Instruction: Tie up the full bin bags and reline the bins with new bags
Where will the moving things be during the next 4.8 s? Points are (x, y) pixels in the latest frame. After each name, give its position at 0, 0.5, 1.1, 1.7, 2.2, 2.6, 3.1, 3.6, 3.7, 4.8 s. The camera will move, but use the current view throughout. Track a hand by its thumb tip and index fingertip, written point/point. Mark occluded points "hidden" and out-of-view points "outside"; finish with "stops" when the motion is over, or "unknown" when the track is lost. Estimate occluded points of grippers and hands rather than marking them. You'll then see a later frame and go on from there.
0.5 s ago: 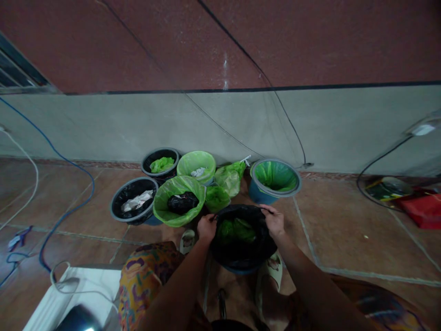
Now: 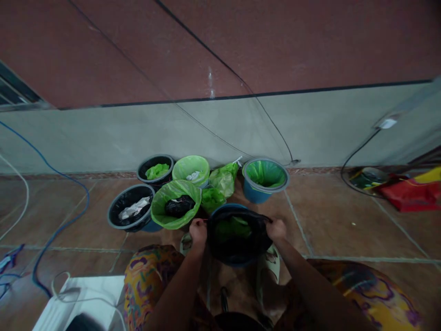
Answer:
left hand: (201, 221)/(205, 222) (203, 218)/(207, 219) (206, 209)/(210, 212) (224, 207)/(224, 205) (235, 197)/(237, 193) (225, 201)/(232, 191) (230, 228)/(228, 227) (235, 207)/(238, 210) (226, 202)/(228, 210) (239, 210)/(240, 223)
right hand: (266, 220)/(265, 221) (271, 227)/(268, 229) (271, 218)/(268, 216) (249, 207)/(246, 204) (237, 212)/(233, 201) (231, 203)/(232, 213) (232, 194)/(232, 205) (235, 190)/(237, 200) (241, 188)/(243, 194) (239, 223)/(239, 224)

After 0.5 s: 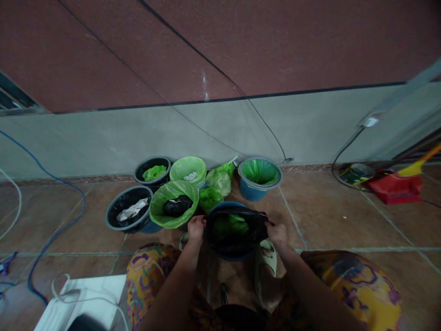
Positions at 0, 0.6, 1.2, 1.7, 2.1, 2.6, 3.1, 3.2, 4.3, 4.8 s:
left hand: (201, 216)/(205, 217) (204, 207)/(208, 210) (221, 204)/(221, 202) (230, 194)/(232, 190) (222, 198)/(228, 189) (228, 225)/(225, 224) (231, 204)/(234, 207) (222, 200)/(225, 207) (235, 206)/(236, 219) (233, 218)/(237, 219)
right hand: (267, 222)/(264, 224) (266, 213)/(263, 212) (244, 203)/(241, 200) (233, 208)/(229, 197) (227, 200)/(228, 210) (227, 191)/(228, 201) (231, 187)/(232, 197) (236, 185)/(238, 191) (236, 219)/(236, 220) (238, 216)/(242, 218)

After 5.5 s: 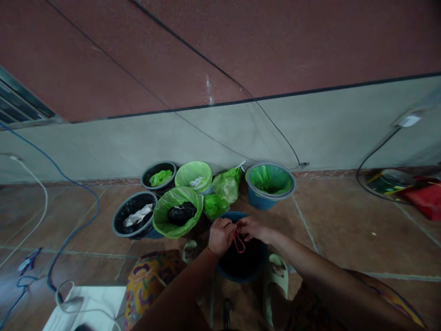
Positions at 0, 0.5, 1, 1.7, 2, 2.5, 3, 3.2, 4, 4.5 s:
left hand: (235, 229)/(238, 230) (226, 229)/(228, 235) (232, 220)/(232, 229) (236, 230)/(237, 233) (235, 232)/(235, 231) (234, 234)/(236, 232) (232, 228)/(234, 222) (233, 229)/(234, 229) (228, 238)/(229, 234) (232, 245)/(235, 246)
right hand: (237, 233)/(235, 232) (252, 226)/(249, 229) (247, 224)/(247, 231) (239, 223)/(231, 222) (240, 227)/(235, 230) (244, 235)/(243, 240) (238, 228)/(232, 232) (236, 229)/(234, 235) (244, 226)/(242, 230) (246, 249)/(240, 234)

